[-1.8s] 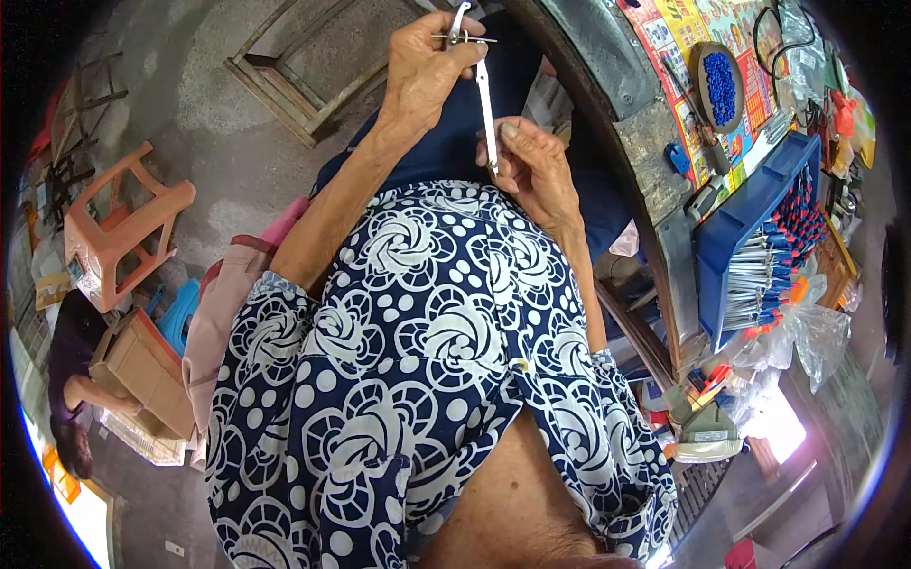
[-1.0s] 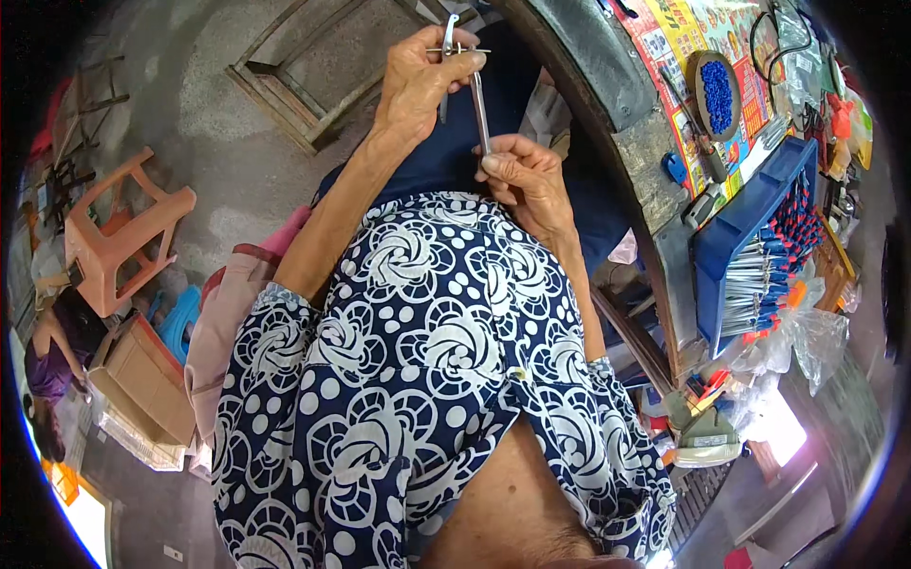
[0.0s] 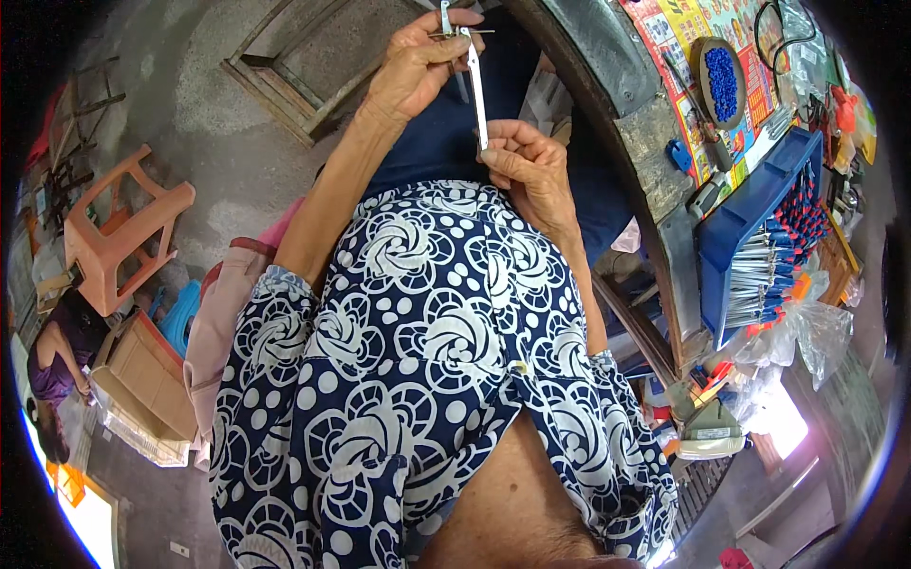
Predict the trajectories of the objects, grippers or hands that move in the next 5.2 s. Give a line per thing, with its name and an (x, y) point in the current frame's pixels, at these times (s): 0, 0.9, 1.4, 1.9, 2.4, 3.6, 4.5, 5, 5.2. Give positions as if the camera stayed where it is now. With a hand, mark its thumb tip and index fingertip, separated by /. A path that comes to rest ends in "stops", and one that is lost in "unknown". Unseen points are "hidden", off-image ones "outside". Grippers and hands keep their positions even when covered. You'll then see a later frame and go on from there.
silver metal drawing compass: (473, 77) (476, 77) (477, 82) (479, 86) (490, 101) (490, 78) (500, 80) stops
left hand: (465, 39)/(474, 20) (469, 35)/(480, 16) (468, 43)/(483, 20) (473, 50)/(487, 25) (488, 63)/(502, 43) (485, 64)/(495, 46) (496, 66)/(512, 60) (505, 66)/(518, 62) (504, 67)/(513, 65)
right hand: (485, 154)/(482, 134) (481, 158)/(483, 133) (489, 151)/(482, 137) (491, 141)/(482, 145) (500, 124)/(482, 138) unknown

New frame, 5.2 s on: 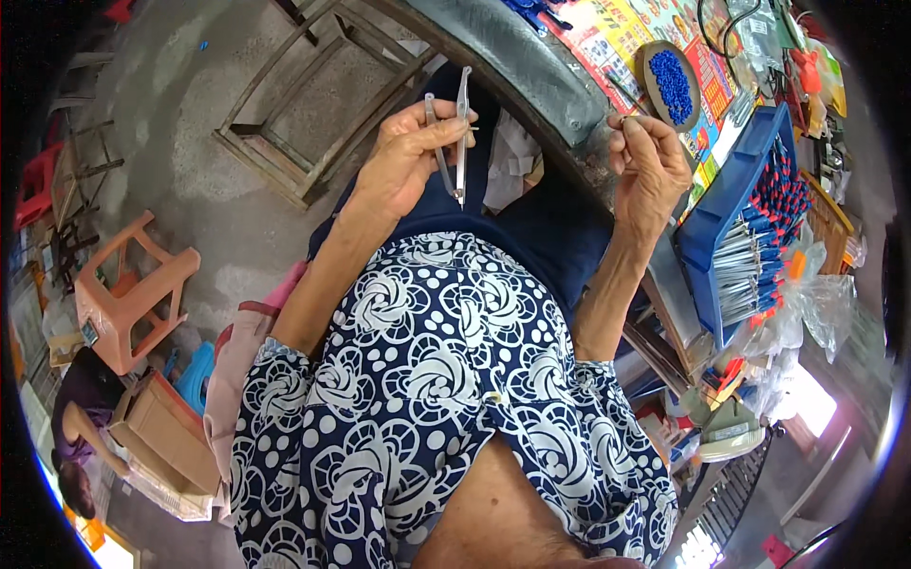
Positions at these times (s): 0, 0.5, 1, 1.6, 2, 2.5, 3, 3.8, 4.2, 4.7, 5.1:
silver metal drawing compass: (458, 139) (449, 138) (449, 144) (463, 161) (461, 164) (462, 173) (468, 152) (462, 142) (464, 149) stops
small metal nut: hidden (523, 147) (486, 140) (495, 146) (494, 143) (492, 143) hidden hidden hidden hidden hidden
left hand: (459, 120)/(469, 115) (454, 118)/(456, 114) (453, 126)/(466, 122) (463, 134)/(478, 131) (465, 139)/(478, 136) (467, 149)/(474, 145) (467, 153)/(472, 148) (462, 146)/(465, 140) (463, 151)/(469, 146) (467, 154)/(471, 150) (471, 152)/(469, 151)
right hand: (636, 123)/(634, 116) (539, 145)/(532, 139) (497, 145)/(490, 136) (507, 147)/(498, 134) (508, 146)/(499, 134) (504, 145)/(500, 134) (500, 145)/(500, 134) (485, 141)/(487, 134) (487, 145)/(488, 136) (490, 149)/(477, 132) (493, 149)/(475, 133)

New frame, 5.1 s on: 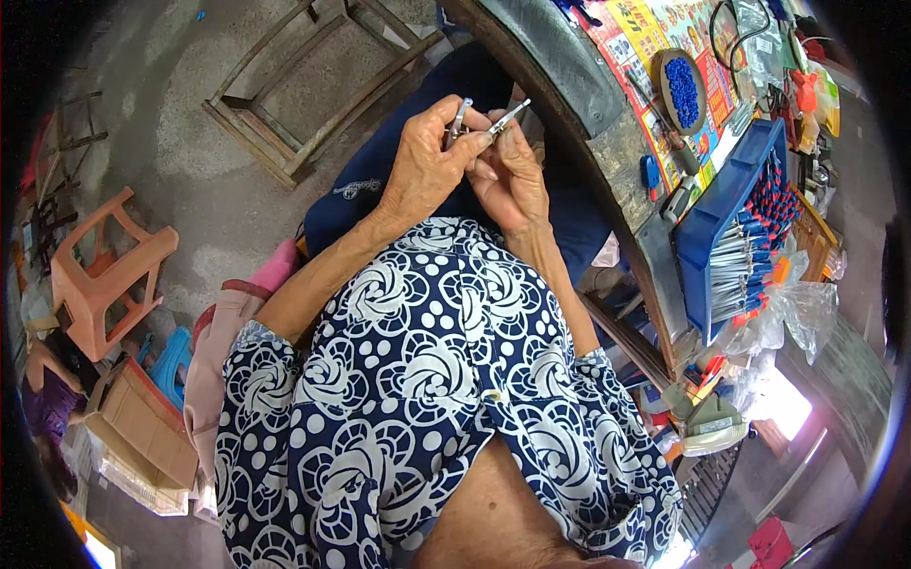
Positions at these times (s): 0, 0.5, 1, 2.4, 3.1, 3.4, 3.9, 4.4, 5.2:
silver metal drawing compass: (485, 129) (495, 138) (509, 146) (515, 157) (489, 142) (477, 133) (482, 135) (481, 145) (473, 148)
left hand: (492, 133)/(489, 132) (498, 142)/(494, 143) (505, 146)/(505, 142) (524, 149)/(529, 130) (495, 123)/(489, 113) (477, 109)/(481, 109) (473, 110)/(477, 103) (472, 119)/(472, 117) (481, 119)/(482, 118)
right hand: (511, 133)/(492, 116) (520, 141)/(504, 122) (546, 134)/(538, 125) (538, 146)/(527, 131) (516, 134)/(511, 123) (498, 134)/(495, 119) (505, 133)/(499, 124) (508, 134)/(498, 131) (492, 133)/(483, 130)

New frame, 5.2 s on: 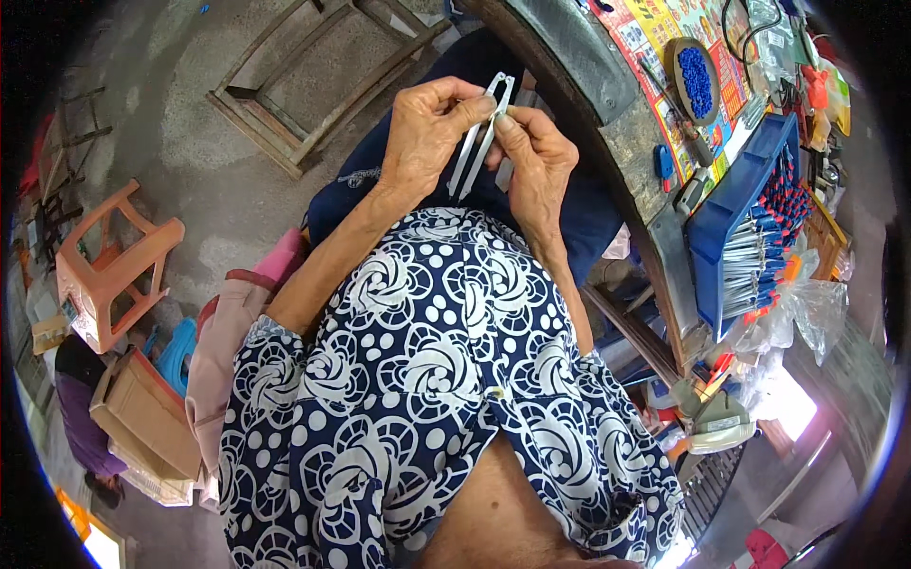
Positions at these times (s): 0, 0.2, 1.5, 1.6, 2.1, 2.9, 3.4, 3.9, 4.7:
silver metal drawing compass: (481, 134) (481, 133) (483, 140) (485, 141) (488, 136) (502, 129) (501, 139) (490, 156) (503, 162)
left hand: (488, 105)/(490, 103) (484, 104)/(489, 102) (483, 116)/(485, 118) (484, 118)/(486, 120) (485, 118)/(487, 114) (491, 156)/(501, 154) (486, 165)/(493, 169) (487, 174)/(487, 180) (471, 183)/(487, 198)
right hand: (500, 119)/(491, 116) (504, 118)/(491, 114) (504, 129)/(493, 127) (504, 132)/(493, 130) (508, 126)/(496, 121) (532, 120)/(516, 112) (537, 119)/(522, 115) (539, 110)/(527, 114) (567, 128)/(534, 101)

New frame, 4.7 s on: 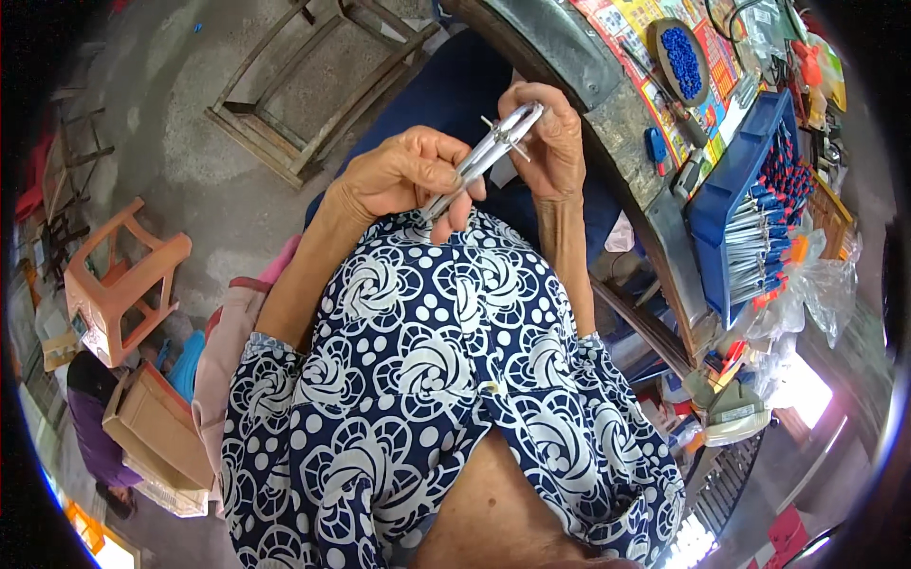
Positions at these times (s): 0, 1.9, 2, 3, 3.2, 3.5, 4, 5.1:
silver metal drawing compass: (487, 154) (466, 129) (465, 127) (445, 124) (464, 125) (472, 131) (484, 141) (463, 203)
blue compass cap with red tip: (655, 145) (655, 145) (655, 145) (655, 145) (655, 145) (658, 145) (548, 153) (503, 205)
left hand: (456, 176)/(475, 191) (487, 127)/(481, 128) (485, 129)/(478, 122) (457, 131)/(452, 113) (477, 134)/(473, 116) (489, 142)/(484, 122) (495, 156)/(495, 135) (483, 214)/(479, 198)
right hand: (549, 115)/(515, 91) (504, 120)/(488, 105) (503, 120)/(488, 105) (556, 168)/(548, 158) (662, 164)/(675, 154) (651, 151)/(670, 146) (542, 170)/(550, 141) (504, 217)/(505, 194)

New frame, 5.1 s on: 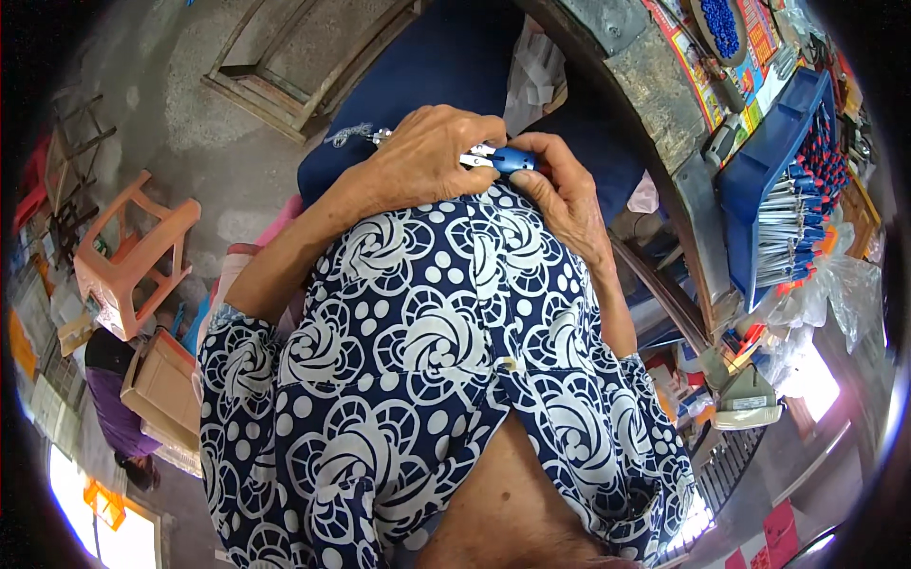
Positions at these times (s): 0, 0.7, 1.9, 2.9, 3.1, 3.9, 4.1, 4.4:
silver metal drawing compass: (467, 156) (470, 161) (472, 165) (465, 126) (466, 128) (465, 139) (465, 136) (473, 133)
blue compass cap with red tip: (512, 159) (505, 166) (502, 170) (507, 126) (508, 128) (501, 139) (501, 136) (508, 132)
left hand: (489, 170)/(485, 151) (483, 178)/(482, 159) (485, 184)/(482, 166) (489, 136)/(486, 117) (488, 140)/(488, 119) (485, 148)/(484, 128) (485, 145)/(484, 125) (489, 140)/(488, 119)
right hand: (513, 173)/(515, 147) (506, 176)/(510, 162) (504, 180)/(502, 165) (509, 144)/(513, 114) (509, 147)/(511, 120) (499, 152)/(503, 126) (498, 151)/(502, 126) (504, 146)/(509, 119)

